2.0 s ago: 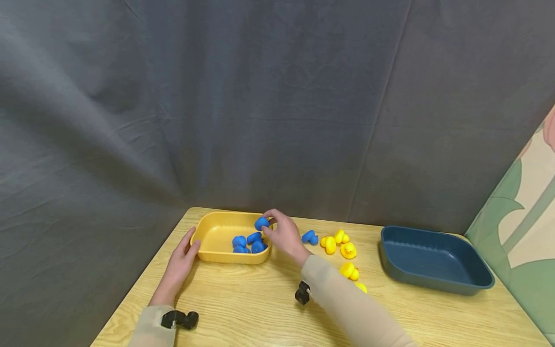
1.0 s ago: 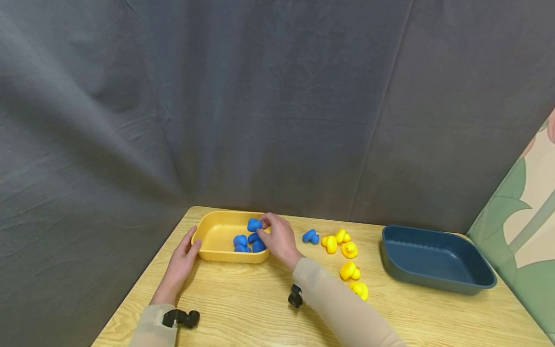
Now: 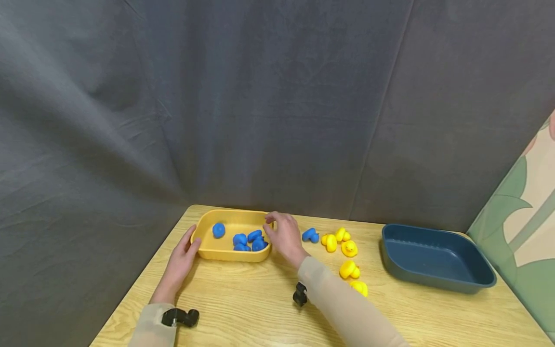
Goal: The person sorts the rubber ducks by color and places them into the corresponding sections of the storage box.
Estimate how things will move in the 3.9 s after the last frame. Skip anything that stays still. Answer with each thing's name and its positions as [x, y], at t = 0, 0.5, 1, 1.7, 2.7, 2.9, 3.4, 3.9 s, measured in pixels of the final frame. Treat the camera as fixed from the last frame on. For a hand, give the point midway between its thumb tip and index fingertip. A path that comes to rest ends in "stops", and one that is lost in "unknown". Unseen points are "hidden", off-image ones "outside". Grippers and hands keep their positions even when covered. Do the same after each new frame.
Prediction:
blue rubber duck: [310, 235] [310, 235] [310, 235] [310, 235] [310, 234] [311, 234] [306, 229] [291, 225]
right hand: [271, 222] [291, 217] [311, 220] [319, 231] [321, 235] [321, 236] [316, 230] [300, 226]

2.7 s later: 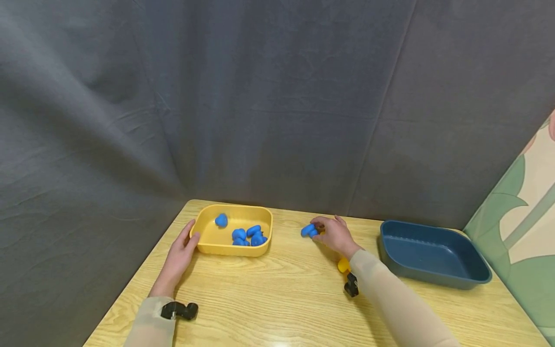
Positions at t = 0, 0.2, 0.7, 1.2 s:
blue rubber duck: [309, 230] [309, 230] [305, 226] [290, 222]
right hand: [319, 231] [319, 232] [315, 226] [299, 223]

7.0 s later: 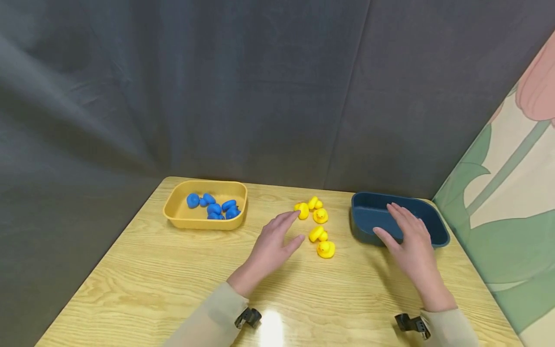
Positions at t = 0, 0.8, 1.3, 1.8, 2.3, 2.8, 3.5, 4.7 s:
dark blue plastic tray: [397, 221] [397, 221] [398, 222] [388, 222] [382, 222] stops
yellow rubber duck: [326, 250] [326, 250] [326, 250] [328, 252] [328, 255] [327, 257] [322, 241] [343, 216]
left hand: [308, 224] [336, 241] [339, 247] [337, 252] [334, 258] [333, 260] [331, 244] [351, 217]
right hand: [387, 218] [428, 222] [442, 226] [431, 226] [424, 223] [424, 226] stops

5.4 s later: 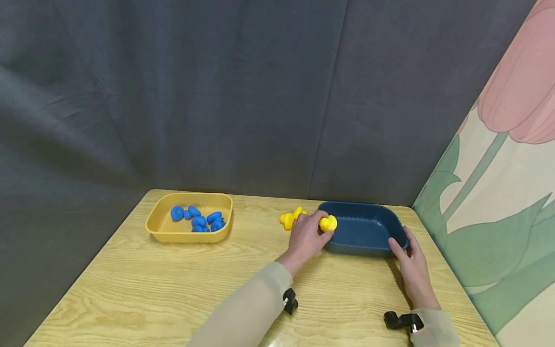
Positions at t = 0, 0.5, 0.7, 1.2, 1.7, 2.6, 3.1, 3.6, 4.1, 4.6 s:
yellow rubber duck: [329, 224] [331, 235] stops
yellow rubber duck: [304, 242] [304, 242] [304, 242] [304, 242] [304, 242] [303, 243] [302, 243] [300, 239] [305, 227] [318, 221]
left hand: [337, 223] [331, 220] [325, 222] [317, 230] [313, 238] [311, 242] [310, 242] [309, 238] [314, 225] [327, 218]

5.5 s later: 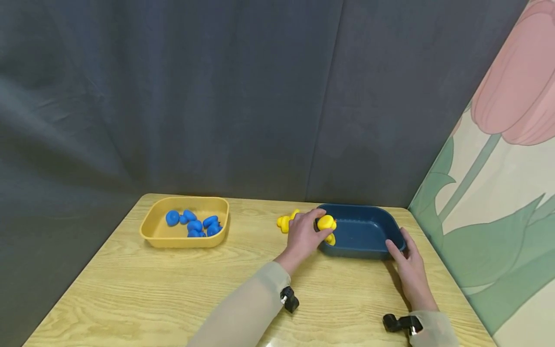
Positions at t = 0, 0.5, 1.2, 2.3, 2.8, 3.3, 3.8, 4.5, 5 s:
yellow rubber duck: [284, 224] [284, 224] [284, 224] [284, 221] [284, 223] [285, 223] [284, 222] [288, 214] [295, 213]
left hand: [336, 221] [332, 219] [306, 215] [292, 217] [292, 221] [293, 222] [291, 222] [295, 215] [304, 213]

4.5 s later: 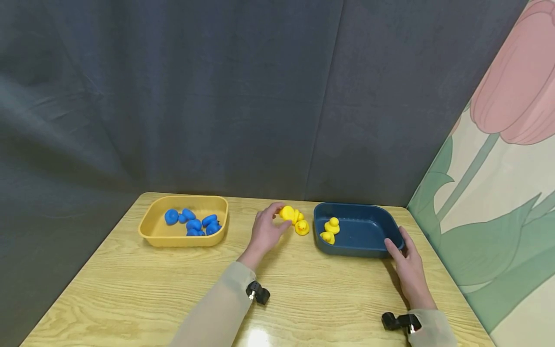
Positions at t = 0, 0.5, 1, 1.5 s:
yellow rubber duck: [287, 213] [295, 212] [309, 217] [323, 221]
left hand: [294, 214] [303, 212] [317, 216] [332, 221]

